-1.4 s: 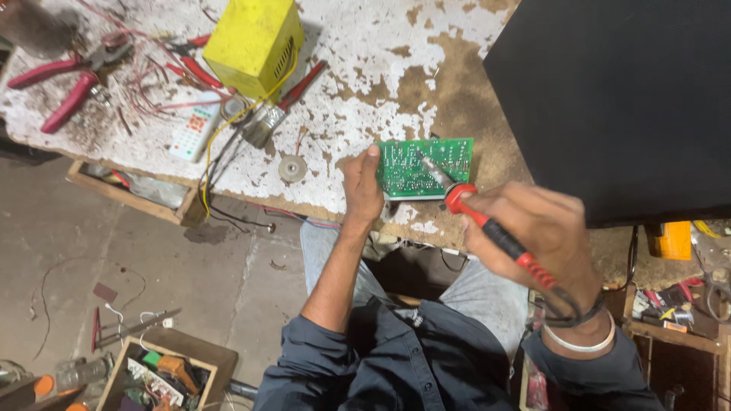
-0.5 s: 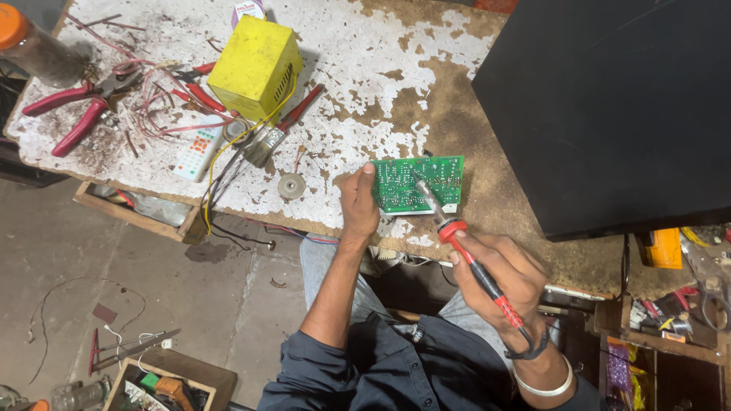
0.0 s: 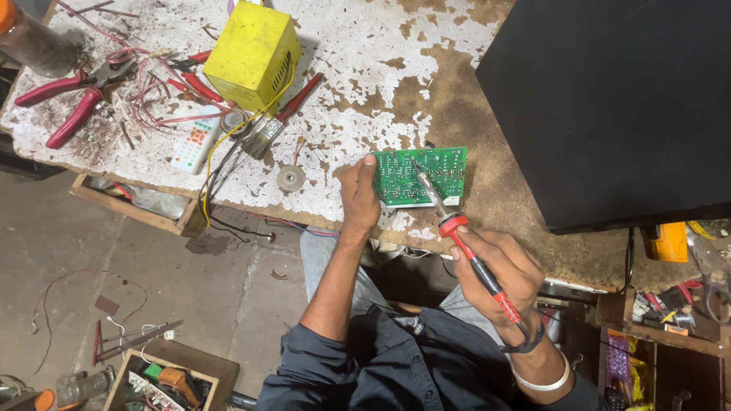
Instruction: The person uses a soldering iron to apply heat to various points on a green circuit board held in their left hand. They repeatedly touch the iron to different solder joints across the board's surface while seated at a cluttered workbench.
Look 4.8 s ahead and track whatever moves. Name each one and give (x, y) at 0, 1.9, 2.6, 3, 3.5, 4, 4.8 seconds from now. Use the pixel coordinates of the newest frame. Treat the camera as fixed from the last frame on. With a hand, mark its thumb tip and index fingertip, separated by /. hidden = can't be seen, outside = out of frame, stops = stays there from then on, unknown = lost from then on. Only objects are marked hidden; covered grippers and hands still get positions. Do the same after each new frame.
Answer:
red and black soldering iron: (459, 236) (641, 314) (479, 213) (476, 213) stops
left hand: (366, 159)/(391, 168) (361, 152)/(385, 154) stops
right hand: (457, 249)/(465, 232) (649, 278)/(657, 264) (477, 224)/(486, 210) (472, 225)/(484, 210) stops

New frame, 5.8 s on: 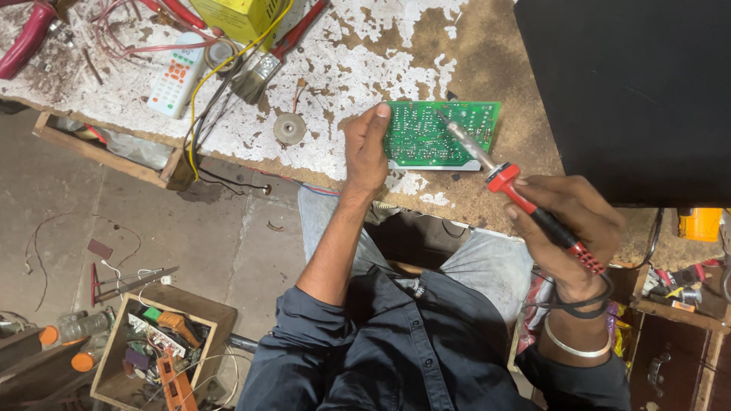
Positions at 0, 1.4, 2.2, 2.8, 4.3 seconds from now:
red and black soldering iron: (512, 190) (502, 189) (494, 188) (492, 189) (512, 188)
right hand: (510, 202)/(524, 184) (500, 205)/(515, 185) (490, 203)/(506, 183) (486, 208)/(501, 185) (508, 201)/(524, 187)

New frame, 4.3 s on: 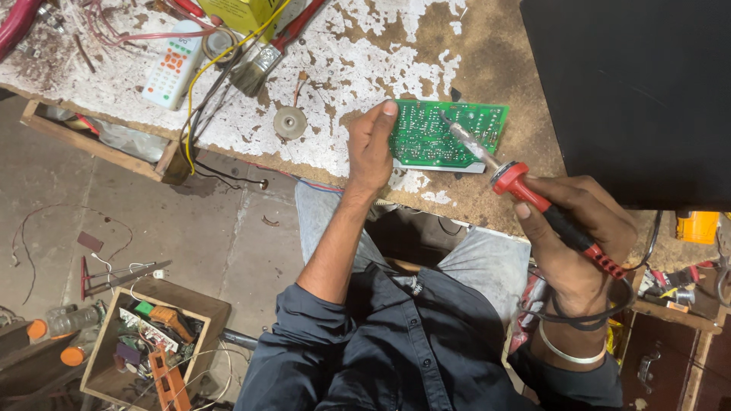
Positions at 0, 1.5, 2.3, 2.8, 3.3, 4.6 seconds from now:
red and black soldering iron: (520, 188) (515, 189) (505, 195) (507, 195) (497, 200) outside
left hand: (390, 104)/(415, 106) (391, 104)/(415, 107) (392, 102)/(415, 107) (391, 104)/(413, 118) (389, 104)/(412, 112) (404, 109)/(414, 125)
right hand: (515, 202)/(532, 188) (513, 204)/(528, 183) (504, 207)/(518, 192) (503, 209)/(518, 195) (492, 220)/(504, 198) outside

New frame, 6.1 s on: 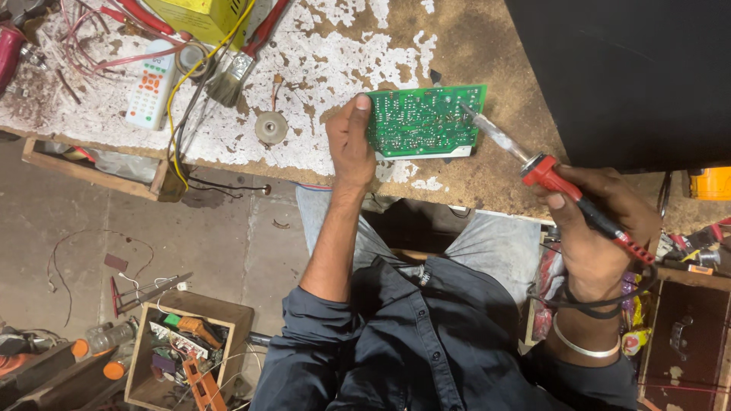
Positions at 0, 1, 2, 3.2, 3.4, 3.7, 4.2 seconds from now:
red and black soldering iron: (548, 178) (548, 165) (516, 193) (638, 248) outside outside outside
left hand: (360, 99)/(390, 100) (358, 96)/(388, 94) (362, 100)/(388, 101) (362, 96)/(373, 106) (367, 99)/(384, 104) (378, 102)/(393, 112) (377, 97)/(386, 119)
right hand: (547, 187)/(562, 173) (564, 170)/(561, 154) (515, 214)/(520, 195) (645, 261)/(654, 247) outside outside outside

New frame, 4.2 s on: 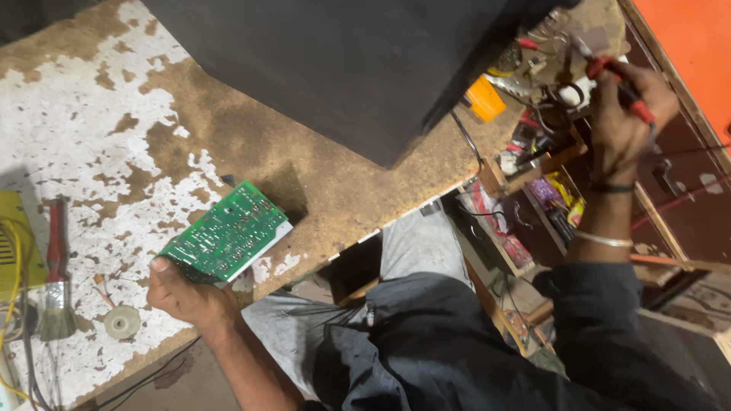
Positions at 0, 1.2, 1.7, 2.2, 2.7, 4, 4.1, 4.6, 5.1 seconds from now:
green circuit board: (228, 233) (225, 238) (225, 238) (227, 239) (228, 243) (215, 246) stops
red and black soldering iron: (607, 72) (628, 63) (536, 40) (593, 81) (466, 175) (319, 239) (316, 243) (312, 246) (307, 244)
left hand: (155, 265)/(192, 262) (152, 271)/(184, 253) (151, 272)/(187, 252) (151, 277)/(185, 253) (154, 277)/(188, 258) (142, 280)/(177, 254) stops
right hand: (609, 77)/(617, 68) (639, 62)/(625, 69) (549, 41)/(546, 50) (586, 91)/(574, 100) (484, 152)/(472, 164) (325, 253)/(325, 238) (325, 257)/(322, 243) (324, 258)/(312, 249) (317, 256)/(307, 245)

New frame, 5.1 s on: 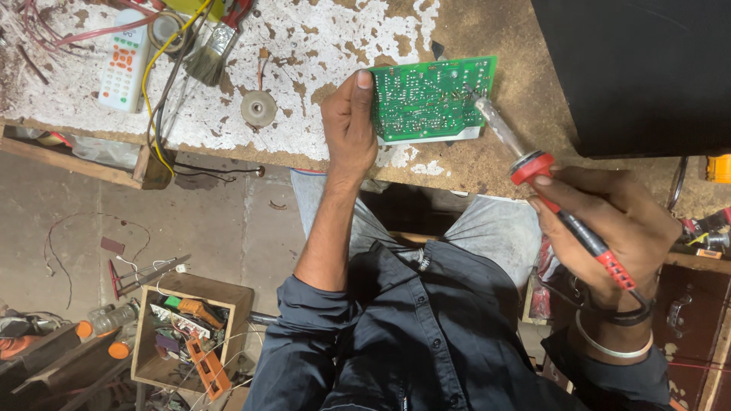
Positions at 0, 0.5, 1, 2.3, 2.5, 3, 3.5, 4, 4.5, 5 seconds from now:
red and black soldering iron: (539, 179) (555, 174) (573, 162) (574, 143) (575, 154) (554, 174) (546, 180) (554, 175) (556, 170) (534, 180)
right hand: (529, 197)/(546, 182) (553, 192)/(573, 175) (577, 172)/(585, 159) (600, 146)/(588, 140) (593, 168)/(588, 157) (548, 192)/(573, 169) (539, 198)/(564, 183) (552, 184)/(571, 168) (556, 178)/(574, 165) (525, 203)/(541, 179)

